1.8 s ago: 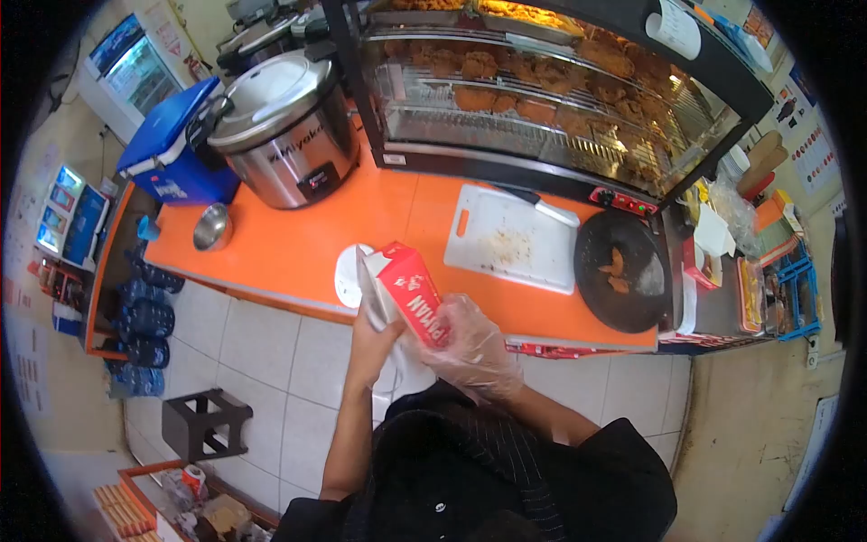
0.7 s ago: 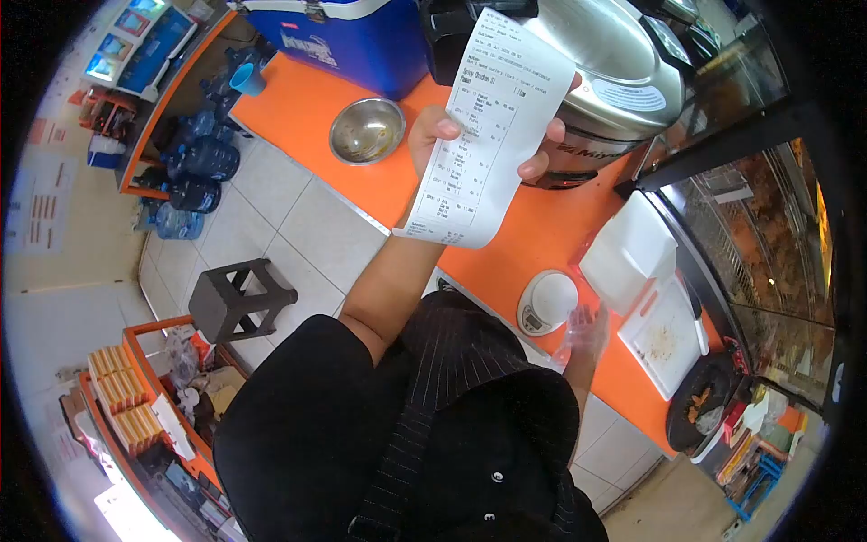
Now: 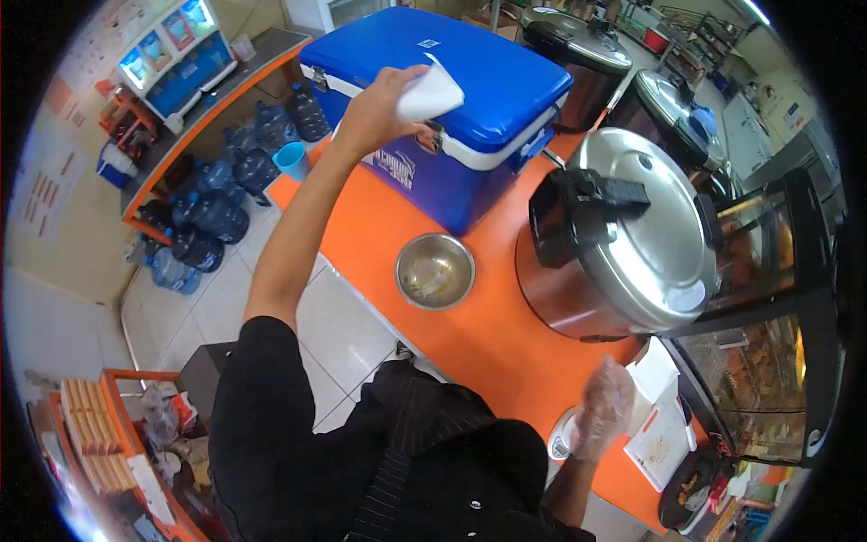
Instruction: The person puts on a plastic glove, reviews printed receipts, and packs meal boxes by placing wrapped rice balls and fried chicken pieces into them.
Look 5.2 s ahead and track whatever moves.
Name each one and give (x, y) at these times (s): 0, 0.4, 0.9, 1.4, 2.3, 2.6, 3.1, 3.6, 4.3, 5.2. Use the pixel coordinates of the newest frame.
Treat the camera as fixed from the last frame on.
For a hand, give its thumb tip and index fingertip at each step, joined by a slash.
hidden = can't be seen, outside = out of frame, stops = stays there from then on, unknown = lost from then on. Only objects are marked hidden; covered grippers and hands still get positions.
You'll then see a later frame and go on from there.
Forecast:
printed paper receipt: (429, 92) (473, 28) hidden hidden (381, 94) (524, 368) (547, 379) (556, 377) (535, 379) (589, 381)
blue cooler lid: (440, 75) (357, 7) hidden hidden (483, 77) stops
wrapped rice ball: hidden hidden hidden hidden (630, 406) (613, 414) stops
sliding glass door of food warmer: (752, 359) (752, 359) (752, 359) (752, 359) (752, 359) (752, 359) (765, 387) (748, 407) stops
left hand: (428, 131)/(423, 68) (442, 41)/(460, 0) unknown
right hand: (607, 371)/(606, 370) (511, 149)/(514, 130) unknown

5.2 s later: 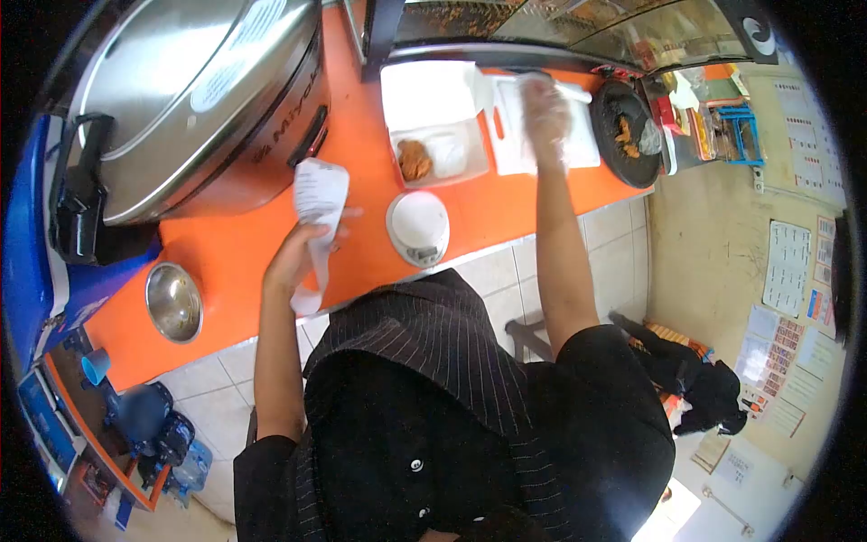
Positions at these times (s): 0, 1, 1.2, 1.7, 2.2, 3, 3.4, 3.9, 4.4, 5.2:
red and white meal box: (435, 125) (435, 125) (435, 125) (435, 125) (435, 125) (448, 129) (447, 129) (438, 136) (578, 159) (717, 192)
printed paper receipt: (318, 224) (398, 157) (401, 179) (415, 205) (416, 178) (409, 187) (405, 186) (405, 154) (570, 177) (683, 181)
pair of small fried chicken pieces: (626, 137) (626, 137) (626, 137) (609, 121) (532, 146) (465, 163) stops
sliding glass door of food warmer: (583, 20) outside (525, 29) stops
left hand: (326, 225)/(346, 204) (423, 158)/(398, 147) (418, 174)/(393, 157) (438, 195)/(407, 174) (438, 167)/(413, 159) (427, 171)/(406, 156) (425, 171)/(404, 159) (426, 142)/(414, 137) (578, 178)/(567, 183) (688, 172)/(685, 173)
right hand: (520, 85)/(529, 87) outside (565, 77)/(554, 68) (606, 118)/(611, 131) (562, 137)/(550, 130) (495, 147)/(500, 136) (491, 142)/(493, 134) (500, 150)/(500, 142) (649, 185)/(632, 180) (729, 216)/(718, 210)

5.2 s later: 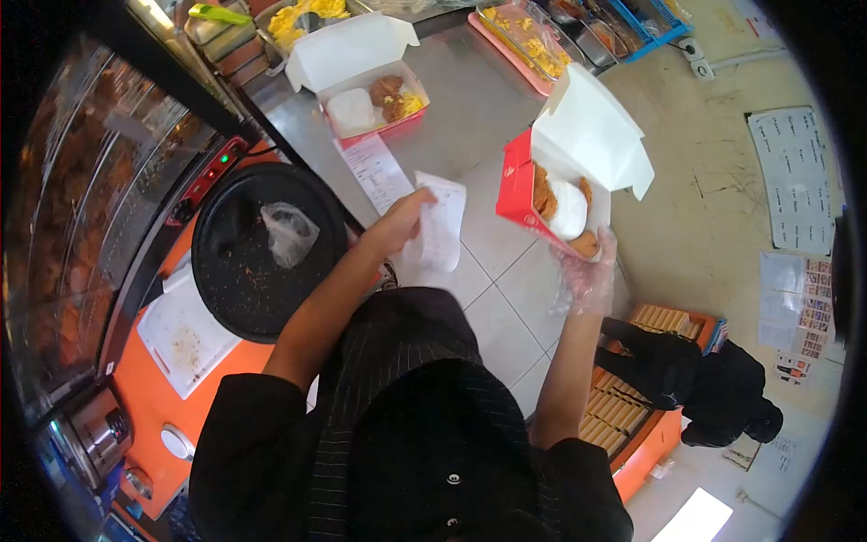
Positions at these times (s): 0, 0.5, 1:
red and white meal box: (569, 169) (519, 49) (459, 39)
printed paper receipt: (436, 224) (482, 108) (481, 96)
left hand: (434, 200)/(448, 194) (475, 96)/(459, 73) (465, 83)/(440, 81)
right hand: (604, 227)/(582, 214) (560, 65)/(541, 67) (503, 39)/(500, 38)

